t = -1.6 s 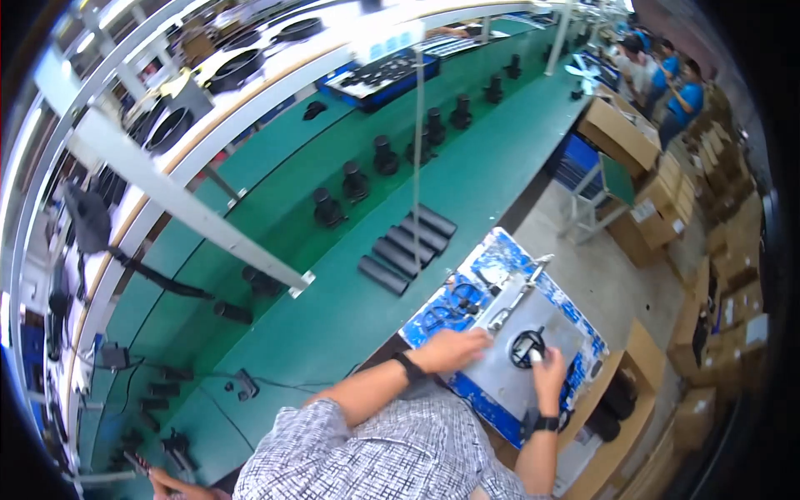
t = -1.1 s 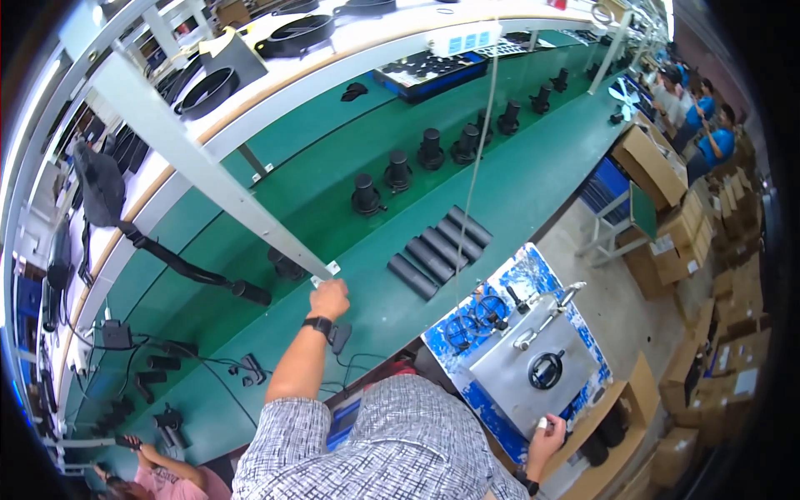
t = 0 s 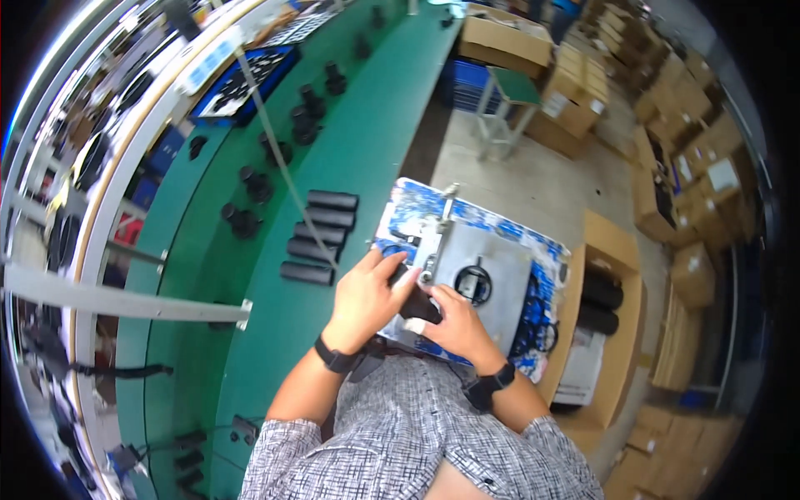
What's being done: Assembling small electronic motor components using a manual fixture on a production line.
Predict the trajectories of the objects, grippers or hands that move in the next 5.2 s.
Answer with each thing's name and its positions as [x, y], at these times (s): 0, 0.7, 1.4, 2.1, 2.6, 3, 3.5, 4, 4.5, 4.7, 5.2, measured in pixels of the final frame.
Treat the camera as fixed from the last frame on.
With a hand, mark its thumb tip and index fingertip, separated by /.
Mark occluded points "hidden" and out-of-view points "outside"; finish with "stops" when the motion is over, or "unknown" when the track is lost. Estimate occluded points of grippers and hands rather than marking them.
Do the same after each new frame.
black plastic tube: [416, 301] [500, 285] [482, 287] [483, 283] [503, 285] [337, 319] [220, 246] [231, 236] [239, 252] stops
black spoked plastic ring: [472, 285] [472, 285] [472, 285] [472, 285] [482, 284] [397, 270] [306, 255] [244, 244] [251, 258] stops
left hand: [407, 278]/[398, 250] [426, 315]/[430, 305] unknown
right hand: [415, 319]/[423, 292] [481, 290]/[493, 281] [476, 301]/[484, 277] [470, 298]/[486, 275] [484, 301]/[502, 279] [356, 321]/[350, 287] [438, 353]/[440, 336] [507, 388]/[509, 381] [540, 336]/[546, 337] [541, 334]/[548, 336] [541, 337]/[543, 330]

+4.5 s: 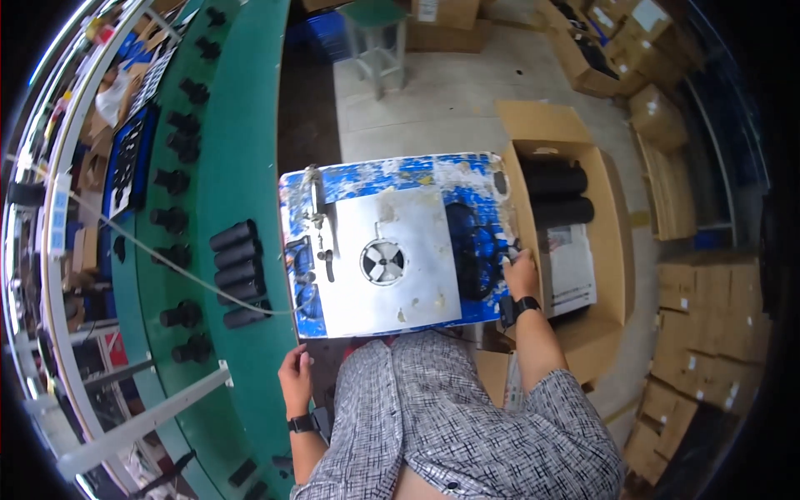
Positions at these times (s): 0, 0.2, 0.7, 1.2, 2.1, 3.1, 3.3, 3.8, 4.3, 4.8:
black spoked plastic ring: [505, 254] [503, 253] [473, 296] [393, 321] [378, 291] [380, 258] [385, 258] [380, 259] [393, 252] [394, 246]
left hand: [305, 355]/[304, 348] [310, 360]/[308, 352] [343, 334]/[345, 316] [393, 315]/[393, 290] [380, 291]/[369, 274] [369, 266]/[361, 252] [312, 263]/[309, 253] [281, 236]/[297, 236] [396, 275]/[395, 269] [397, 273]/[394, 261]
right hand: [507, 260]/[514, 257] [507, 257]/[516, 255] [480, 291]/[478, 284] [401, 323]/[398, 306] [391, 296]/[399, 269] [392, 273]/[396, 229] [388, 277]/[398, 229] [386, 281]/[400, 234] [407, 244]/[409, 223] [403, 237]/[403, 217]

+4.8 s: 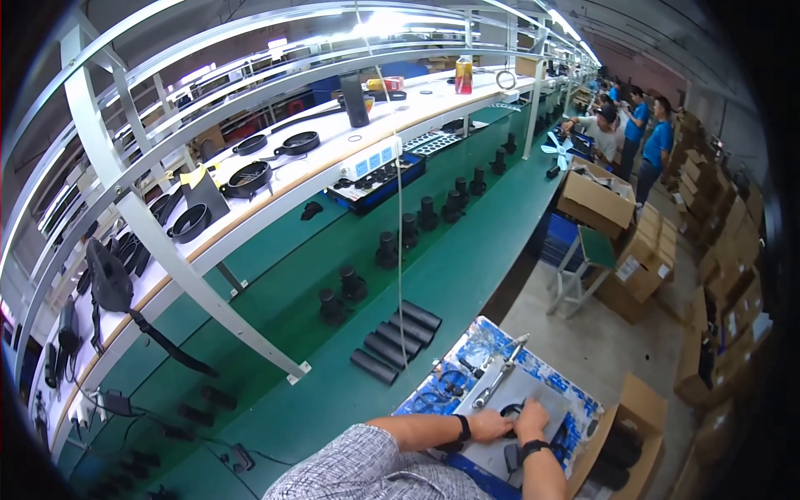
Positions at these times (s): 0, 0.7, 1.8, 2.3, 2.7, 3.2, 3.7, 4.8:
black plastic tube: [374, 367] [374, 365] [478, 439] [526, 424] [518, 423] [519, 422] [517, 422] [500, 434]
black spoked plastic ring: [514, 419] [512, 420] [512, 420] [512, 420] [512, 420] [512, 420] [512, 420] [487, 409]
left hand: [499, 436]/[505, 428] [379, 387]/[383, 376] [478, 445]/[498, 418] [458, 445]/[471, 433] [460, 446]/[473, 434] [460, 445]/[474, 435] [459, 441]/[470, 433] [420, 430]/[421, 406]
right hand: [517, 418]/[529, 406] [532, 466]/[539, 461] [466, 458]/[482, 422] [517, 426]/[535, 420] [508, 428]/[531, 418] [512, 431]/[528, 413] [511, 433]/[529, 411] [481, 430]/[511, 399]

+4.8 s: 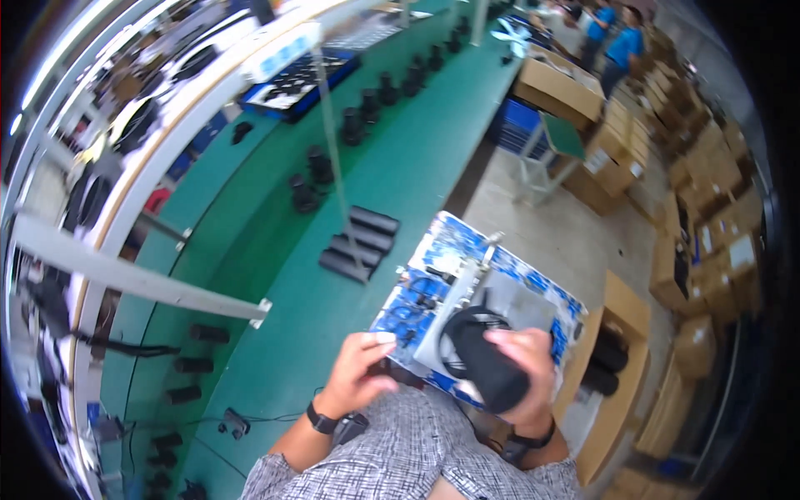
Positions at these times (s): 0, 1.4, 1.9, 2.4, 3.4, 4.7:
black plastic tube: [490, 367] [300, 230] stops
black spoked plastic ring: [471, 343] [307, 239] stops
black spoked plastic ring: hidden [530, 384] [539, 393] [497, 356] [494, 331] [498, 333]
left hand: [397, 370]/[392, 344] [354, 325]/[351, 307] [515, 387]/[525, 367] [486, 359]/[483, 341] [485, 330]/[484, 312] [480, 348]/[489, 344]
right hand: [468, 372]/[500, 334] [522, 388]/[530, 388] [533, 395]/[526, 391] [500, 365]/[516, 352] [496, 340]/[515, 320] [496, 337]/[510, 319]

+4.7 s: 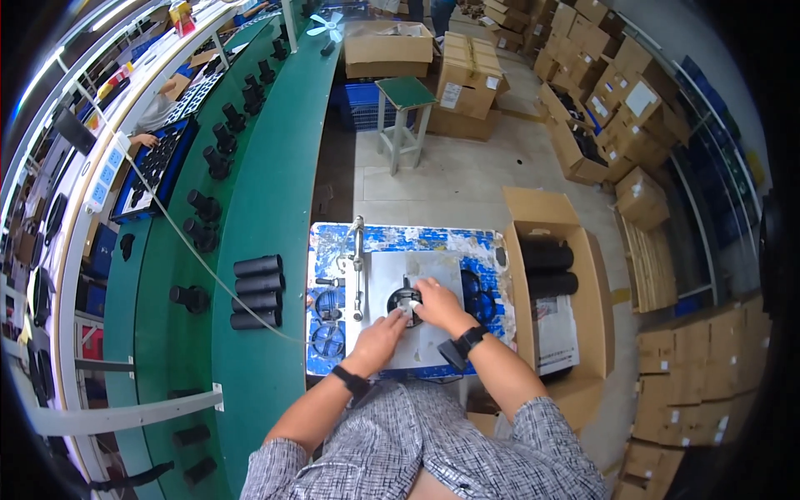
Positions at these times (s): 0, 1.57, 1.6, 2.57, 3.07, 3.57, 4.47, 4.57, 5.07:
black plastic tube: [191, 435] [185, 363] [183, 353] [433, 295] [411, 306] [411, 309] [410, 305] [409, 306] [425, 305]
left hand: [397, 328]/[403, 320] [186, 353]/[173, 348] [187, 347]/[173, 342] [378, 348]/[377, 342] [376, 349]/[376, 344] unknown
right hand: [414, 308]/[418, 285] [456, 333]/[458, 328] [449, 332]/[451, 326] [414, 305]/[422, 294] [410, 316]/[419, 296] [415, 319]/[418, 299] [410, 315]/[419, 296] [408, 317]/[417, 297] [420, 319]/[435, 291]

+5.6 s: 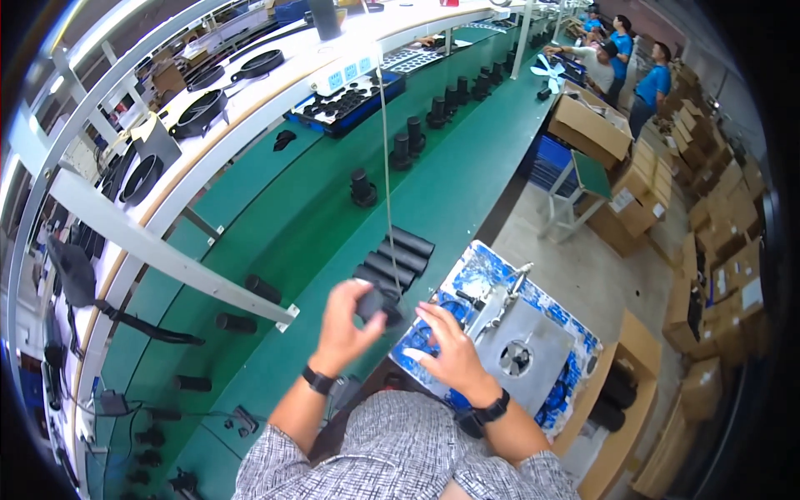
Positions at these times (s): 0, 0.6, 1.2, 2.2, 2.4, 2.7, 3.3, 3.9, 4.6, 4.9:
black plastic tube: [372, 304] [305, 241] [365, 234] stops
black spoked plastic ring: [385, 309] [314, 250] [366, 244] stops
black spoked plastic ring: hidden hidden [555, 391] [510, 398] [503, 392] [501, 377] [508, 352] stops
left hand: [380, 316]/[370, 285] [301, 238]/[289, 226] [385, 337]/[386, 319] [507, 395]/[510, 381] [499, 394]/[502, 379] [493, 377]/[492, 361] [504, 351]/[503, 335] [432, 282]/[431, 287] [500, 369]/[506, 366] [497, 369]/[498, 363]
right hand: [413, 349]/[419, 317] [521, 439]/[526, 434] [545, 394]/[551, 390] [525, 407]/[534, 392] [511, 402]/[526, 389] [502, 388]/[524, 379] [514, 362]/[532, 349] [500, 370]/[529, 344] [513, 362]/[528, 342] [517, 350]/[525, 342]

